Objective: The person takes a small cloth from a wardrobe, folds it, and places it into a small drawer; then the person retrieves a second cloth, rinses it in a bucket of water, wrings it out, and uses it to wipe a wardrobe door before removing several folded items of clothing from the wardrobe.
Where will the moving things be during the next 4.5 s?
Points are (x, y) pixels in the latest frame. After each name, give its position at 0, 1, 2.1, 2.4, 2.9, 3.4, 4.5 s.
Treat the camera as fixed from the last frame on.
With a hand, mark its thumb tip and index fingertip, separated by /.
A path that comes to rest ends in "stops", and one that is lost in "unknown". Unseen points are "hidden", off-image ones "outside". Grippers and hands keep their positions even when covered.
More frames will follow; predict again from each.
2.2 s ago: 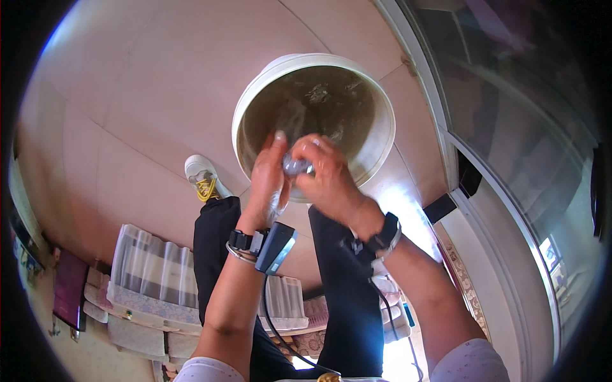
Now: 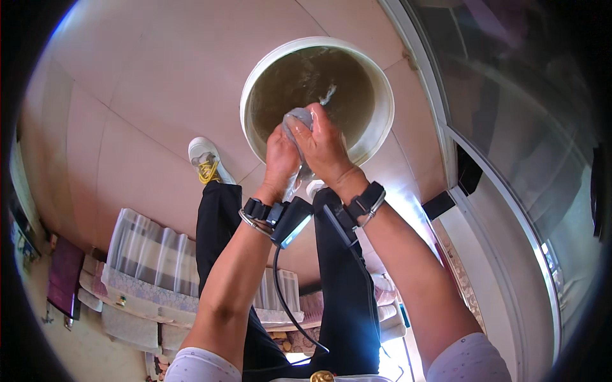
small grey cloth: (297, 122) (314, 124) (319, 127) (335, 148) (329, 161) (311, 158) (314, 217)
left hand: (296, 122)/(305, 124) (296, 102)/(316, 108) (320, 137)/(305, 109) (310, 176)/(330, 127) (325, 162)/(349, 140) (310, 161)/(303, 146) (327, 196)/(338, 182)
right hand: (292, 120)/(303, 111) (310, 137)/(310, 123) (308, 151)/(303, 130) (328, 172)/(330, 155) (321, 190)/(323, 184) (317, 150)/(317, 144) (330, 236)/(340, 233)

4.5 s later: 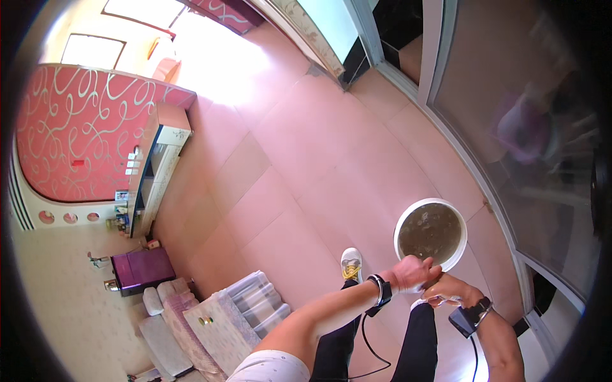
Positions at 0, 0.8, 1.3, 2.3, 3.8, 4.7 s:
small grey cloth: (421, 286) (431, 278) (438, 273) (481, 299) hidden hidden
left hand: (429, 278)/(436, 269) (426, 271)/(426, 262) (430, 271)/(437, 248) (473, 309)/(472, 278) unknown
right hand: (427, 294)/(433, 293) (429, 264)/(430, 259) (445, 271)/(445, 271) (490, 311)/(482, 292) unknown

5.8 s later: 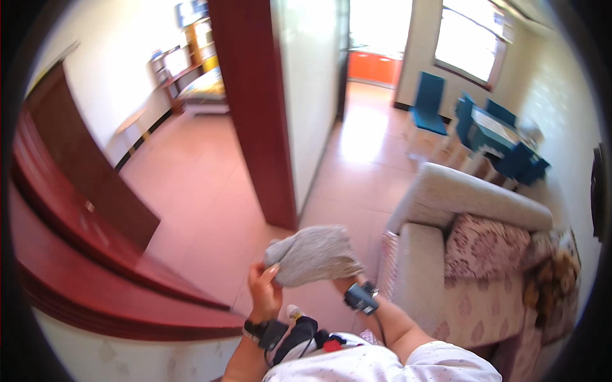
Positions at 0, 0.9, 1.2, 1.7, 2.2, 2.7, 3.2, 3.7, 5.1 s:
small grey cloth: (314, 255) (217, 190) (207, 170) (187, 159) (151, 180) (148, 155) (159, 132) (136, 127) (156, 121)
left hand: (275, 269)/(270, 264) (175, 163)/(190, 154) (180, 145)/(187, 136) (193, 148)/(191, 143) (139, 164)/(145, 157) (142, 146)/(147, 142) (145, 132)/(150, 128) (131, 120)/(135, 119) (152, 113)/(152, 113)
right hand: (324, 241)/(315, 243) (196, 192)/(190, 176) (197, 150)/(186, 161) (181, 140)/(177, 148) (143, 127)/(141, 132) (140, 122)/(135, 126) (140, 126)/(139, 124) (135, 120)/(134, 122) (153, 112)/(153, 114)

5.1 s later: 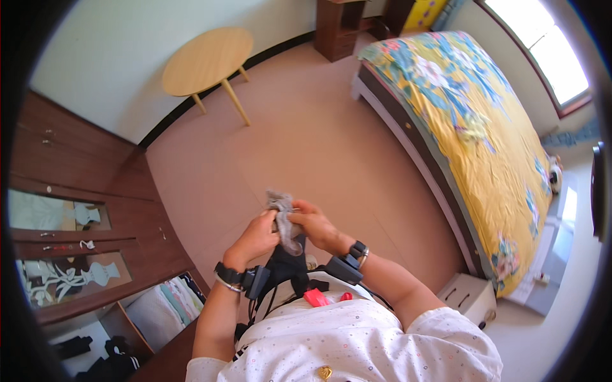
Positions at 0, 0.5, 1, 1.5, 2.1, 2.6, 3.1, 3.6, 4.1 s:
small grey cloth: (284, 222) (262, 167) (272, 131) (179, 93) stops
left hand: (285, 230)/(282, 214) (222, 195)/(218, 188) (201, 225)/(194, 225) (202, 234)/(202, 242) (212, 310)/(216, 315) outside unknown
right hand: (287, 215)/(281, 207) (261, 150)/(261, 147) (261, 119)/(260, 118) (217, 83)/(219, 87) (176, 184)/(177, 184) (166, 237)/(168, 235) (156, 248)/(159, 245) (165, 252)/(167, 249) (177, 266)/(178, 262)

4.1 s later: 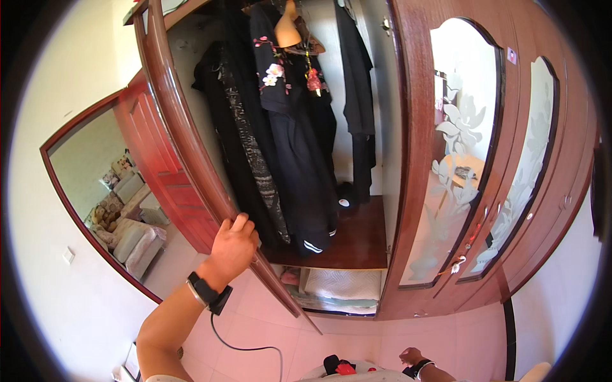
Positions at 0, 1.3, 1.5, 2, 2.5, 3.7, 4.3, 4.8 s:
brown wooden wardrobe door: (201, 167) (160, 179) (167, 187) (190, 233) (197, 243) (204, 267) stops
left hand: (252, 245)/(251, 240) (173, 263)/(173, 262) (169, 252)/(168, 250) (168, 252)/(168, 249) (168, 250)/(168, 248) (217, 318)/(218, 317) (239, 338)/(240, 337) (250, 341)/(250, 341)
right hand: (399, 358)/(401, 360) (391, 361)/(391, 360) (392, 362)/(397, 361) (394, 375)/(395, 375) (396, 378)/(397, 379) (393, 377)/(396, 377) (394, 373)/(397, 374) (391, 372)/(393, 371)

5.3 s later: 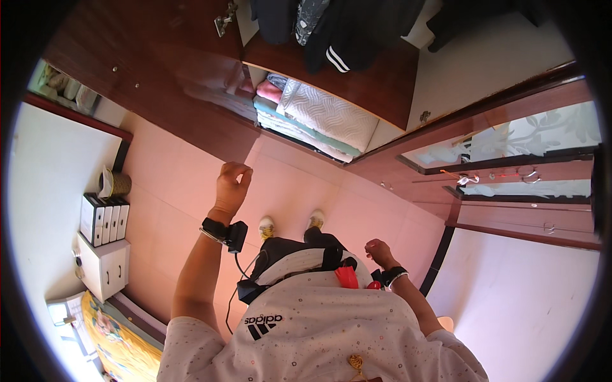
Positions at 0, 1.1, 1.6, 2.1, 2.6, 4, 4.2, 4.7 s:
left hand: (248, 172)/(247, 171) (304, 115)/(283, 107) (300, 107)/(282, 99) (294, 103)/(280, 101) (303, 125)/(308, 129) (265, 96)/(270, 94) (277, 87)/(270, 90) (277, 94)/(268, 92)
right hand: (365, 247)/(366, 247) (347, 214)/(346, 210) (365, 208)/(365, 205) (360, 162)/(360, 160) (365, 167)/(367, 164) (355, 137)/(351, 135) (363, 137)/(357, 135) (378, 137)/(368, 133)

